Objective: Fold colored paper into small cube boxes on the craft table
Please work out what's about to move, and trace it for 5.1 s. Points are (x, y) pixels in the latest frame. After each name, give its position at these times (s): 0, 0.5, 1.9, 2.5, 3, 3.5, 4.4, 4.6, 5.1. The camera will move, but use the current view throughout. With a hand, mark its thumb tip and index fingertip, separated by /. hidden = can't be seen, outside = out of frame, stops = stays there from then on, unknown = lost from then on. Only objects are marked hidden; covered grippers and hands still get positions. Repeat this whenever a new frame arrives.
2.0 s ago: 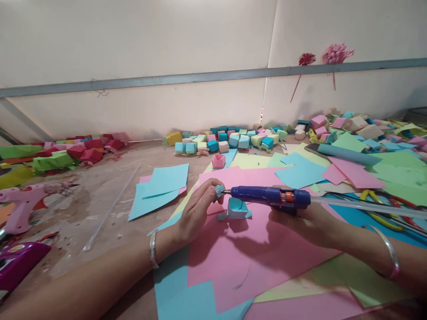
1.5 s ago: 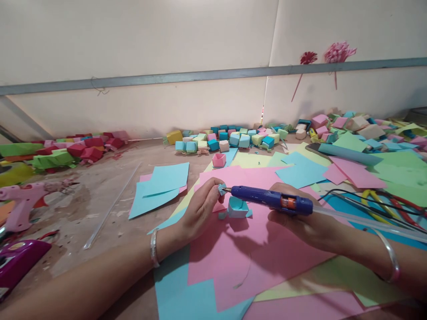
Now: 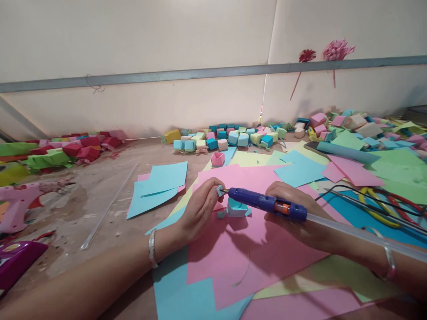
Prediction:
dark blue glue gun: (268, 204) (296, 171) outside stops
small folded blue paper strip: (220, 190) (219, 185) (225, 185) (235, 196) (229, 197) hidden hidden hidden hidden
light blue paper box: (236, 208) (236, 208) (236, 208) (234, 202) (229, 200) (228, 199) (232, 203) stops
left hand: (220, 185)/(225, 197) (218, 182)/(223, 192) (228, 194)/(227, 189) (229, 208)/(232, 198) (229, 202)/(230, 195) (227, 200)/(229, 193) (232, 210)/(234, 194) (232, 213)/(234, 193) (234, 216)/(235, 194)
right hand: (265, 213)/(273, 213) (290, 183)/(293, 175) (231, 185)/(233, 185) (244, 194)/(239, 196) (243, 193)/(242, 201) (235, 189)/(237, 197) (238, 188)/(243, 202) stops

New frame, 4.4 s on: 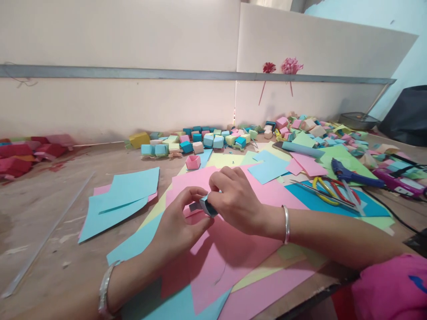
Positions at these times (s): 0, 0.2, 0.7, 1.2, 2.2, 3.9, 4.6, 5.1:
dark blue glue gun: (352, 176) (352, 176) (352, 176) (352, 176) (352, 176) (334, 137) (243, 179) (243, 182)
small folded blue paper strip: hidden hidden hidden hidden (218, 195) (206, 199) (197, 197) (199, 199)
light blue paper box: (208, 206) (209, 206) (209, 209) (209, 207) (209, 207) (202, 210) stops
left hand: (208, 214)/(209, 198) (208, 216)/(209, 197) (210, 219)/(210, 197) (211, 214)/(211, 201) (215, 216)/(208, 190) (205, 205)/(204, 203) (203, 203)/(196, 189) (204, 204)/(197, 184)
right hand: (213, 191)/(219, 203) (214, 190)/(219, 203) (214, 192)/(216, 204) (213, 196)/(214, 204) (219, 201)/(212, 201) (339, 159)/(336, 149) (239, 183)/(235, 181) (241, 185)/(240, 188)

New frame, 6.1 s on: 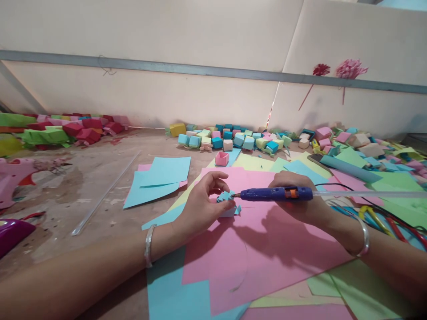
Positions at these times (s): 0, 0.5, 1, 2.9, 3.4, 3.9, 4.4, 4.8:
dark blue glue gun: (276, 194) (353, 153) outside outside stops
small folded blue paper strip: (227, 196) (226, 189) (229, 190) (229, 189) (228, 197) (225, 199) (221, 209) (213, 226)
light blue paper box: (226, 207) (225, 201) (229, 202) (241, 208) (241, 219) (235, 226) (233, 240) (223, 257)
pink paper box: (222, 159) (222, 159) (222, 159) (220, 157) (207, 177) (218, 199) (198, 200) (199, 204)
left hand: (232, 202)/(228, 179) (235, 195)/(226, 174) (234, 196)/(225, 175) (221, 164)/(218, 155) (212, 189)/(208, 172) (226, 214)/(220, 187) (198, 212)/(205, 185) (197, 214)/(208, 194)
right hand: (274, 195)/(273, 198) (344, 175)/(342, 168) outside (234, 204)/(235, 198) (239, 205)/(229, 199) (233, 207)/(232, 215) (232, 217)/(227, 212) (228, 230)/(224, 232)

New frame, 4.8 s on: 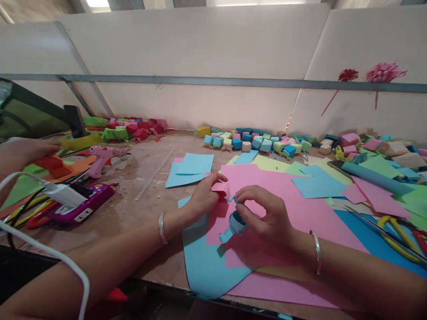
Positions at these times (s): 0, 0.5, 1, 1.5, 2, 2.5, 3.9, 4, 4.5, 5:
small folded blue paper strip: (232, 200) (237, 196) (234, 207) (236, 198) hidden hidden hidden hidden hidden (247, 202)
light blue paper box: (238, 222) (239, 217) (237, 229) (245, 212) (244, 220) hidden hidden hidden hidden (260, 215)
pink paper box: (220, 188) (224, 200) (230, 195) (233, 198) (238, 197) (237, 186) (236, 188) (236, 188) (235, 189) (236, 193)
left hand: (218, 196)/(228, 182) (228, 200)/(234, 190) (232, 185)/(234, 190) (234, 191)/(235, 189) (237, 199)/(235, 193) (232, 192)/(231, 179) (234, 193)/(232, 182) (234, 193)/(234, 183) (237, 198)/(238, 182) (236, 201)/(238, 183)
right hand: (242, 206)/(239, 205) (245, 203)/(243, 205) (242, 212)/(241, 214) (243, 203)/(237, 203) (243, 198)/(243, 206) (241, 199)/(239, 196) (240, 202)/(237, 199) (239, 202)/(237, 200) (240, 208)/(235, 198) (263, 186)/(253, 189)

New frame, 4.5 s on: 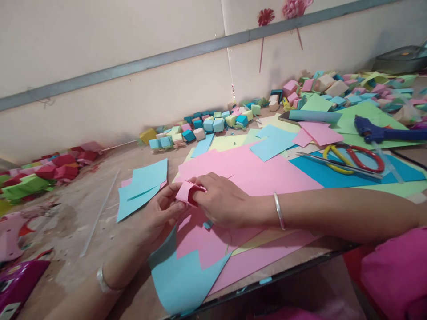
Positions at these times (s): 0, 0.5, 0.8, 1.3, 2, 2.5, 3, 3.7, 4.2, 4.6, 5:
light blue paper box: hidden (216, 209) (215, 207) (205, 196) (205, 199) (206, 197) (211, 196) (203, 205) stops
pink paper box: (187, 193) (189, 196) (188, 198) (188, 200) (188, 198) (194, 198) (199, 198) (193, 195) (187, 197) (188, 199) (191, 197)
left hand: (190, 203)/(189, 184) (190, 206)/(190, 184) (191, 207)/(192, 184) (194, 214)/(188, 192) (194, 211)/(187, 192) (198, 212)/(191, 193) (197, 210)/(194, 189) (195, 208)/(191, 179) (193, 210)/(184, 184) (196, 212)/(184, 187) (200, 218)/(189, 181)
right hand: (200, 209)/(194, 201) (209, 179)/(202, 185) (218, 221)/(224, 199) (217, 204)/(204, 184) (212, 203)/(203, 194) (215, 202)/(208, 200) (219, 202)/(211, 197) (213, 208)/(204, 198) (210, 214)/(204, 192) (208, 215)/(200, 198) (210, 207)/(204, 199)

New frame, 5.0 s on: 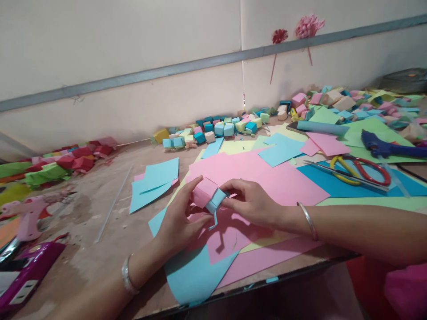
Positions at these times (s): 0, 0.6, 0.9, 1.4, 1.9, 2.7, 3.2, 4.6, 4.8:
light blue paper box: (216, 201) (216, 197) (218, 196) (222, 195) (220, 195) (224, 197) (226, 198) hidden hidden
pink paper box: (204, 193) (204, 191) (205, 193) (208, 201) (208, 200) (213, 197) (213, 201) (207, 154) (193, 136)
left hand: (211, 214)/(203, 178) (205, 207)/(205, 180) (209, 208)/(207, 183) (213, 211)/(209, 187) (210, 209)/(207, 185) (208, 206)/(214, 184) (214, 207)/(219, 190) (202, 207)/(211, 204) (205, 207)/(210, 203)
right hand: (222, 203)/(217, 195) (222, 193)/(223, 191) (221, 206)/(219, 194) (221, 202)/(227, 198) (223, 202)/(223, 196) (219, 209)/(223, 195) (224, 209)/(217, 191) (211, 154)/(211, 147) (194, 137)/(195, 129)

